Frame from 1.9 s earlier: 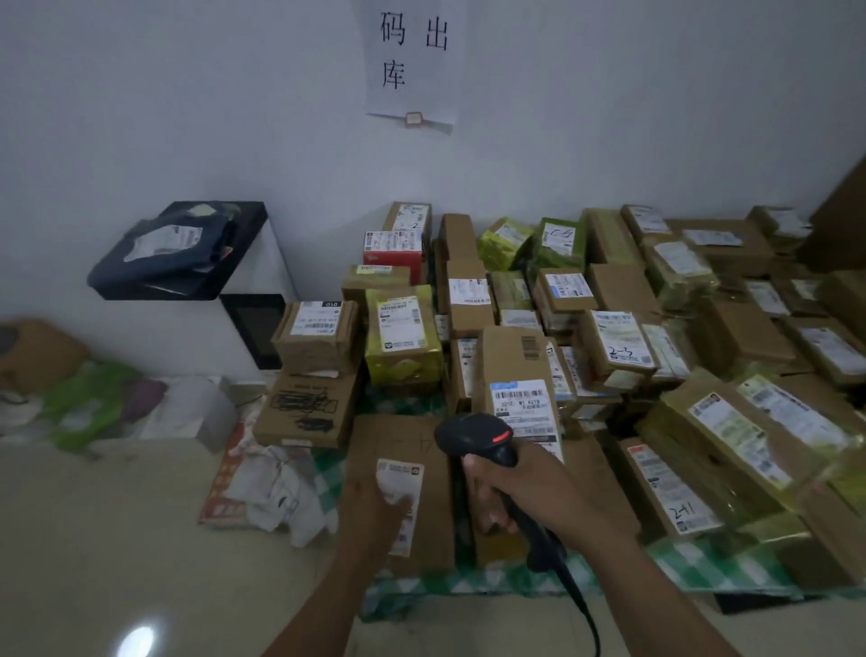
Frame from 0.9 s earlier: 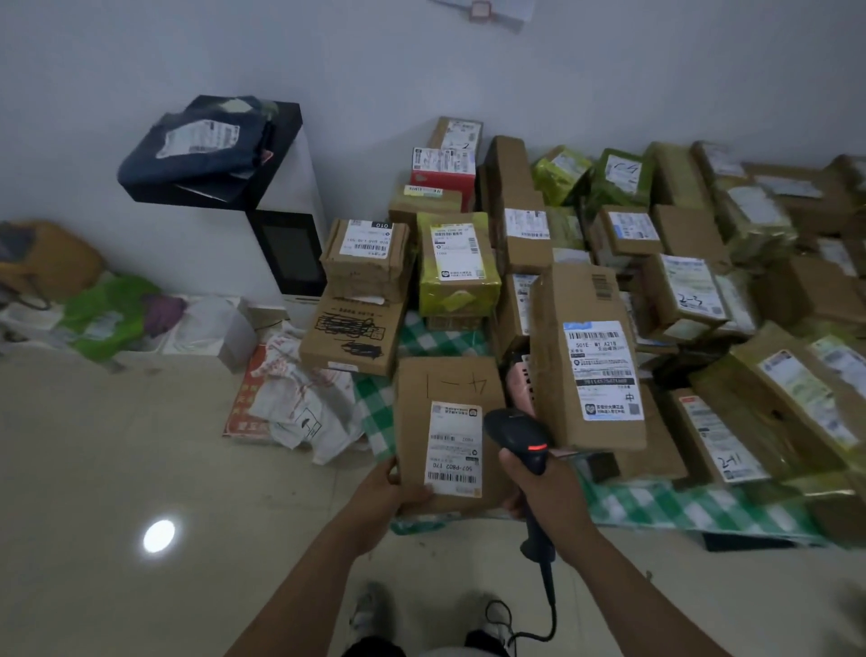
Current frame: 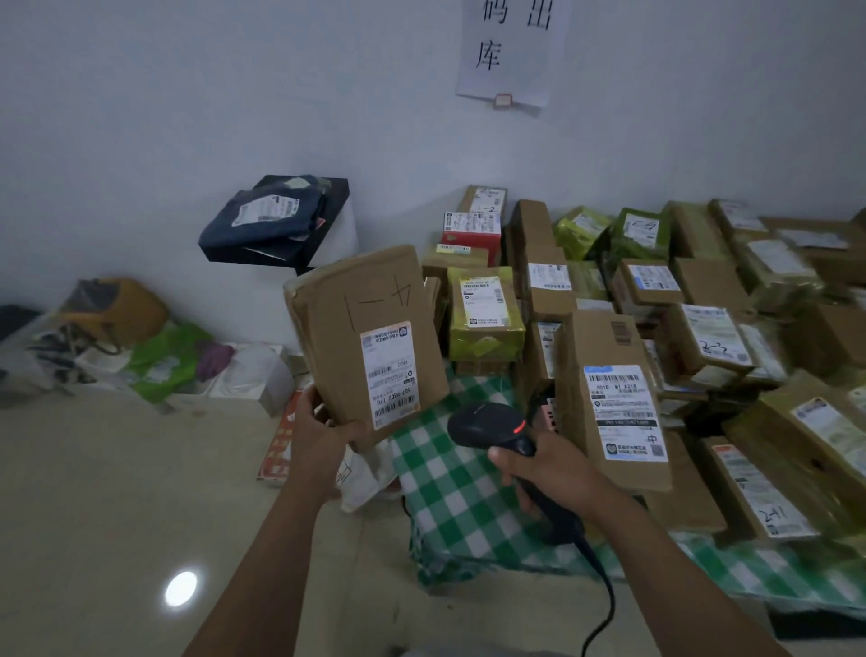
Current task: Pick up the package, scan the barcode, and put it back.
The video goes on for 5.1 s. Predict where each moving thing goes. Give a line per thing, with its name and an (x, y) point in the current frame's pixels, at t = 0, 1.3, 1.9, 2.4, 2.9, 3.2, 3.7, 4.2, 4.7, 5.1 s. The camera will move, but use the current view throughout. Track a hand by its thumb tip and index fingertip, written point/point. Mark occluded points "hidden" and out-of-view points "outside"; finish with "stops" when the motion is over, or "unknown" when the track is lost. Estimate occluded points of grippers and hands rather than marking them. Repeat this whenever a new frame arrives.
black barcode scanner: (503, 436) (609, 408) (690, 431) (697, 437) (616, 426) (566, 434) (548, 396) (542, 304) (523, 300) (551, 282)
flat cardboard box marked 4-1: (369, 345) (455, 421) (490, 457) (445, 384) stops
long cardboard box with blue-and-white label: (613, 400) (613, 400) (613, 400) (615, 402) (544, 431) (506, 458) (510, 444) (505, 423) stops
box wrapped in yellow tape: (484, 312) (484, 312) (484, 312) (484, 312) (484, 312) (484, 312) (484, 312) (477, 304) (479, 301) (504, 283)
left hand: (366, 431)/(336, 384) (412, 469)/(411, 451) (460, 473)/(461, 463) (592, 431)/(572, 415) (546, 501)/(495, 423) (517, 522)/(488, 454) (489, 451)/(493, 431) (466, 309)/(469, 296) (469, 309)/(459, 300) (491, 290)/(479, 273)
right hand: (486, 450)/(499, 467) (589, 415)/(589, 444) (662, 438)/(665, 470) (672, 438)/(666, 450) (593, 438)/(595, 459) (546, 448)/(554, 466) (524, 405)/(534, 433) (519, 301)/(520, 322) (506, 295)/(503, 320) (534, 282)/(536, 294)

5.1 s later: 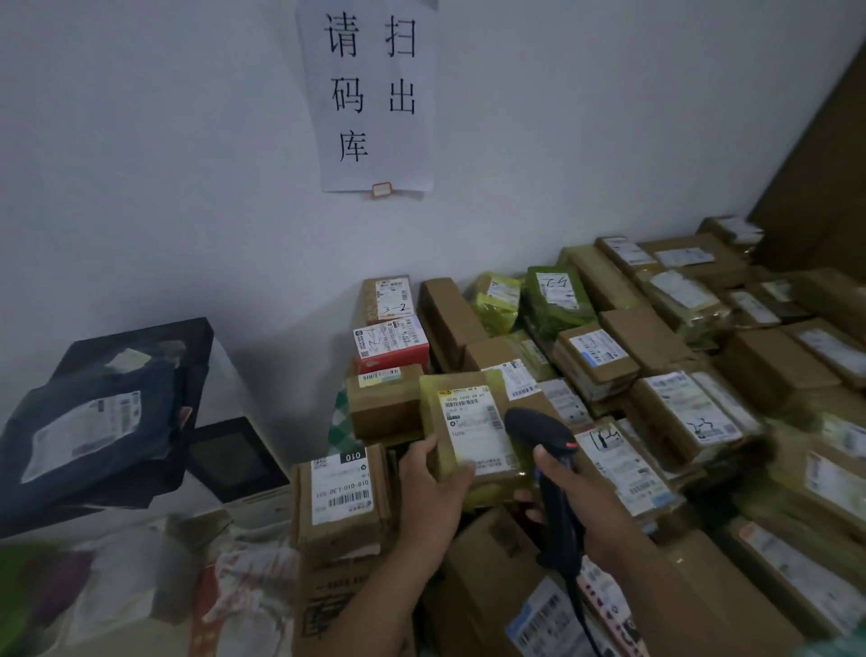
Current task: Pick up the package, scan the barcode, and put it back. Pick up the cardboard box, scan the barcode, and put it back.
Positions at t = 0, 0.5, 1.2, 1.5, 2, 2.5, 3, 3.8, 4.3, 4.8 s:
black barcode scanner: (547, 439) (593, 421) (603, 444) (614, 444) (637, 441) (649, 408) (553, 464) (542, 491) (553, 483) (604, 430)
box wrapped in yellow tape: (474, 433) (494, 394) (469, 394) (464, 392) (490, 399) (588, 432) (611, 421) stops
small brown box printed 'moody': hidden hidden (461, 480) (461, 480) (461, 480) (461, 480) (461, 480) (457, 468) (461, 451) (518, 463)
left hand: (467, 458)/(439, 431) (493, 434)/(467, 407) (466, 451)/(409, 394) (462, 450)/(401, 391) (486, 445)/(436, 410) (558, 431)/(544, 436) (483, 532)/(469, 491) (485, 498)/(453, 428) (502, 482)/(445, 402) (525, 513)/(456, 395)
right hand: (532, 453)/(527, 451) (577, 442)/(567, 423) (587, 451)/(578, 481) (601, 446)/(592, 483) (619, 446)/(612, 482) (625, 414)/(619, 439) (537, 487)/(550, 499) (524, 510)/(541, 510) (536, 504)/(548, 494) (592, 441)/(567, 440)

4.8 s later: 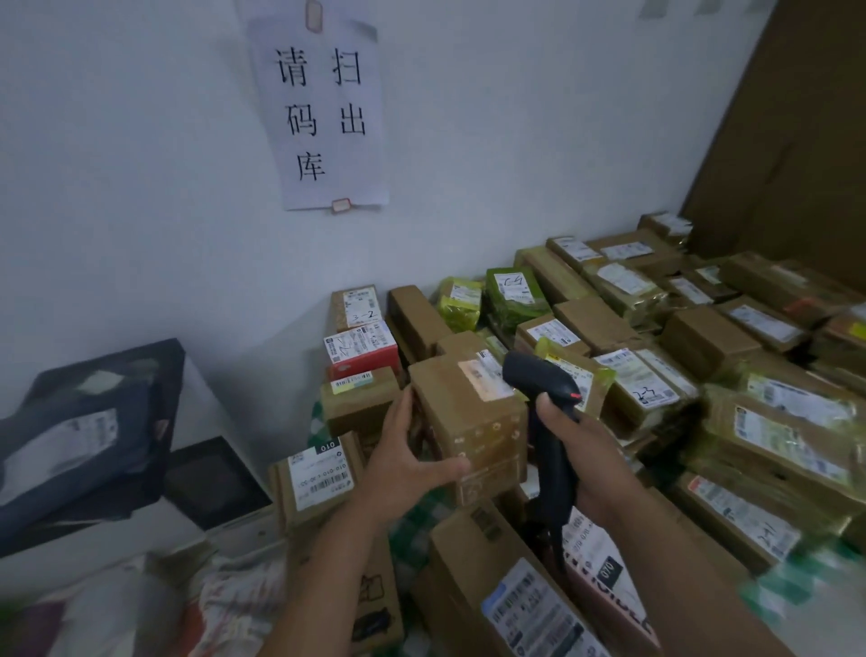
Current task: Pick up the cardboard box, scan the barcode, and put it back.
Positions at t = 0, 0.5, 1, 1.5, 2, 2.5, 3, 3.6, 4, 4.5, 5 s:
black barcode scanner: (545, 392) (512, 411) (544, 424) (523, 465) (538, 450) (556, 444) (559, 443) (598, 423) (607, 413) (554, 427) (541, 478)
box wrapped in yellow tape: (575, 379) (575, 379) (575, 379) (575, 379) (575, 379) (575, 379) (575, 379) (575, 379) (551, 397) (446, 426) (436, 453)
small brown box printed 'moody': (468, 421) (442, 432) (393, 411) (384, 417) (393, 438) (422, 442) (431, 464) (434, 463) (434, 463) hidden hidden
left hand: (479, 465)/(417, 377) (489, 446)/(413, 398) (390, 434)/(366, 408) (379, 439)/(351, 410) (395, 445)/(357, 425) (455, 454)/(394, 419) (448, 466)/(421, 412) (479, 405)/(465, 385) (523, 399)/(502, 404) (430, 447)/(399, 444) (428, 480)/(412, 481)
right hand: (534, 400)/(517, 407) (494, 437)/(488, 421) (531, 444)/(536, 478) (511, 487)/(526, 501) (526, 472)/(539, 495) (543, 464)/(556, 486) (549, 461)/(560, 481) (581, 446)/(585, 464) (586, 423)/(588, 438) (538, 451)/(542, 449) (529, 506)/(543, 517)

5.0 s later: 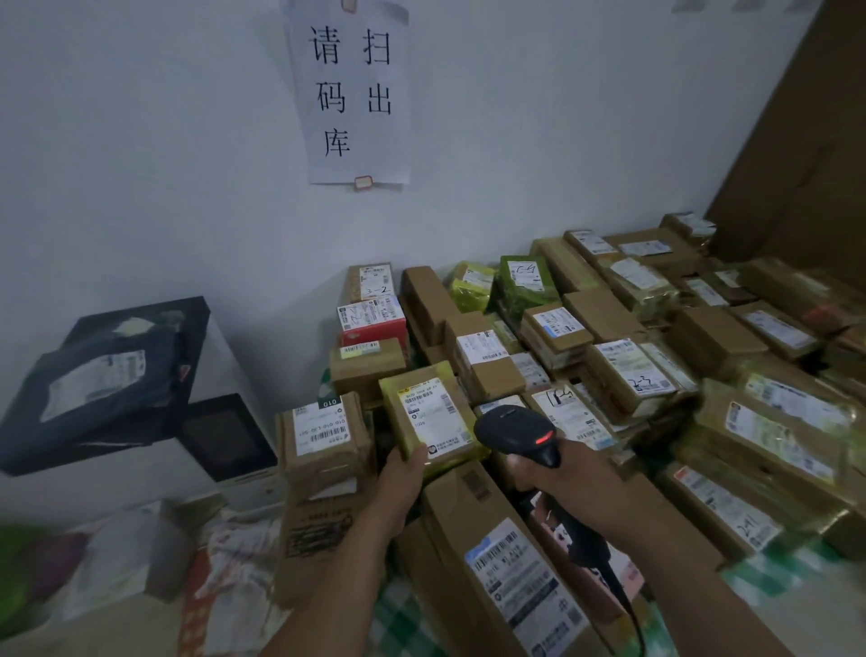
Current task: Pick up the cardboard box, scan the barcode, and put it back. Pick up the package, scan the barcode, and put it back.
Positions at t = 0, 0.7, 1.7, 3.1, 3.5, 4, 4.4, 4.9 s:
black barcode scanner: (522, 439) (377, 437) (339, 401) (454, 408) (479, 412) (440, 421) (369, 482) (350, 483)
box wrapped in yellow tape: (432, 417) (393, 431) stops
small taped cardboard box with 010 label: (323, 438) (321, 436) (263, 390) (364, 371) (368, 353) (425, 385) stops
scribbled cardboard box marked 5-1: (321, 528) (321, 528) (321, 528) (321, 528) (321, 528) (321, 528) (328, 504) (299, 481)
left hand: (422, 441)/(408, 443) (296, 443)/(292, 451) (251, 421)/(236, 396) (352, 377)/(353, 375) (362, 367)/(338, 353) (373, 376)/(380, 382) (306, 496)/(298, 494) (280, 519)/(269, 503)
right hand: (508, 462)/(521, 475) (351, 448)/(359, 460) (317, 415)/(333, 438) (428, 418)/(437, 452) (453, 422)/(459, 452) (417, 435)/(424, 458) (348, 494)/(354, 511) (325, 501)/(331, 511)

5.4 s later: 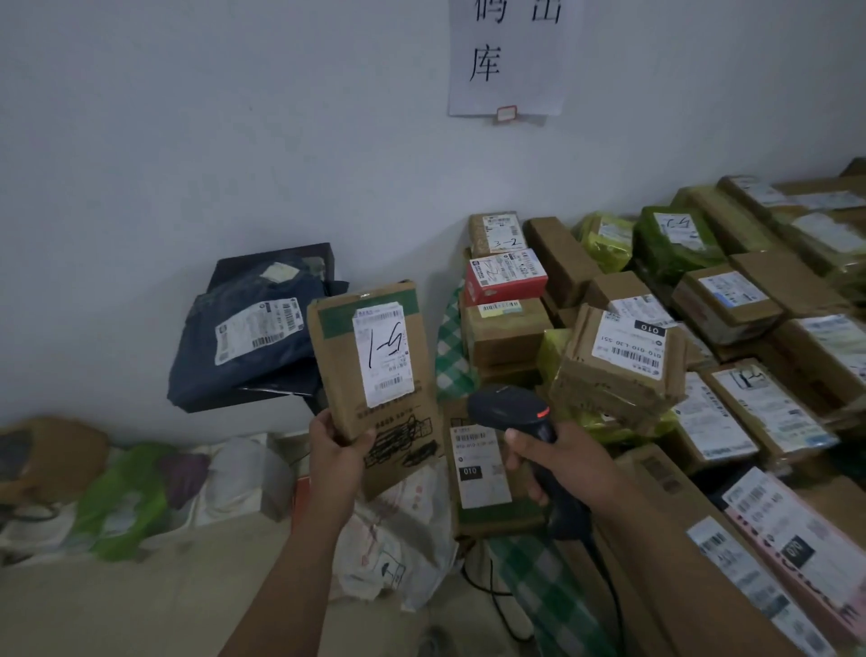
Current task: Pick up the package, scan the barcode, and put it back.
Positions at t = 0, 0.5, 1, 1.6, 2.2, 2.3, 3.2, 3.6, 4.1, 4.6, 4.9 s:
black barcode scanner: (517, 417) (520, 420) (549, 395) (775, 351) (699, 363) (661, 371) (549, 448) (512, 431) (507, 432) (591, 459) (621, 462)
scribbled cardboard box marked 5-1: (380, 385) (387, 380) (409, 364) (625, 309) (658, 319) (667, 317) (667, 329) stops
small printed cardboard box with green stripe: (487, 471) (487, 471) (487, 471) (487, 471) (487, 471) (487, 471) (476, 452) (426, 419) (421, 420) (492, 458) (498, 460)
left hand: (372, 432)/(342, 411) (380, 424)/(349, 401) (394, 394)/(368, 380) (574, 295)/(565, 292) (607, 312)/(599, 305) (594, 315)/(578, 306) (466, 503)/(461, 491) (421, 473)/(399, 448) (417, 474)/(397, 452) (479, 492)/(469, 483) (484, 477)/(476, 459)
right hand: (503, 431)/(514, 466) (503, 434)/(518, 463) (534, 410)/(539, 441) (739, 354)/(725, 388) (662, 383)/(670, 404) (632, 397)/(641, 411) (529, 463)/(549, 491) (495, 447)/(514, 479) (490, 447)/(511, 481) (573, 477)/(598, 519) (608, 482)/(626, 514)

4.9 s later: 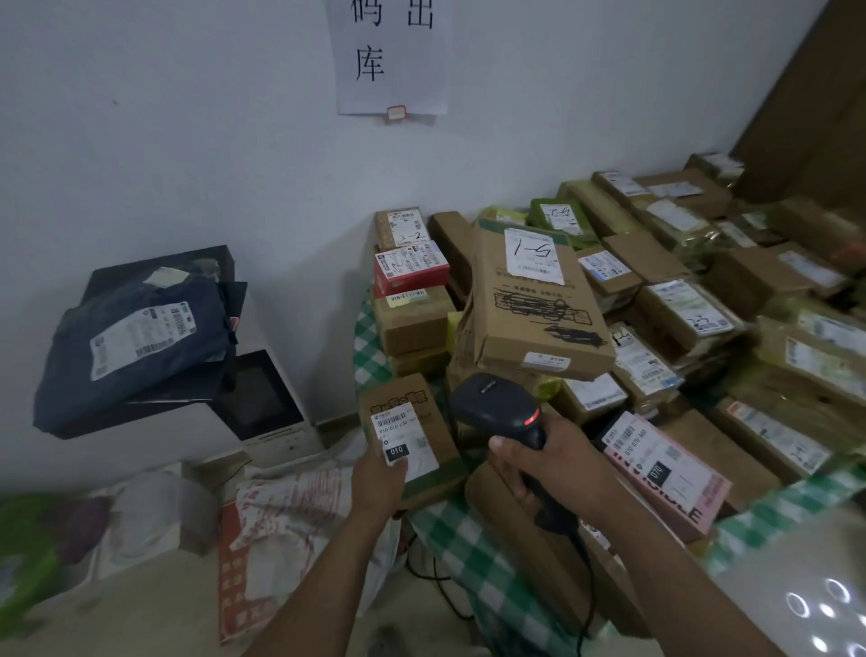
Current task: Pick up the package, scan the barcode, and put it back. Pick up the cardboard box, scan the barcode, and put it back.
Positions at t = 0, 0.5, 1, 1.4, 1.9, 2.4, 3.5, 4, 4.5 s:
black barcode scanner: (502, 415) (664, 330) (576, 340) (516, 374) (561, 385) (553, 383) (490, 348) (460, 293) (452, 288)
small taped cardboard box with 010 label: (467, 355) (467, 355) (467, 355) (467, 355) (467, 355) (467, 355) (411, 380) (412, 393) (412, 393)
scribbled cardboard box marked 5-1: (539, 298) (541, 298) (448, 287) (389, 432) (403, 454) (418, 440) (418, 470) stops
small printed cardboard box with green stripe: (411, 439) (442, 461) (442, 461) hidden hidden hidden hidden hidden hidden
left hand: (400, 458)/(393, 443) (505, 310)/(493, 319) (416, 384)/(411, 359) (366, 499)/(368, 484) (384, 536)/(382, 516) (403, 489)/(406, 488) (394, 383)/(376, 392) (384, 339)/(368, 336) (402, 336)/(394, 294)
right hand: (493, 434)/(509, 458) (635, 334)/(636, 359) (552, 353)/(560, 372) (496, 393)/(504, 410) (541, 401)/(545, 426) (532, 401)/(540, 422) (472, 361)/(476, 379) (437, 301)/(446, 324) (438, 298)/(446, 321)

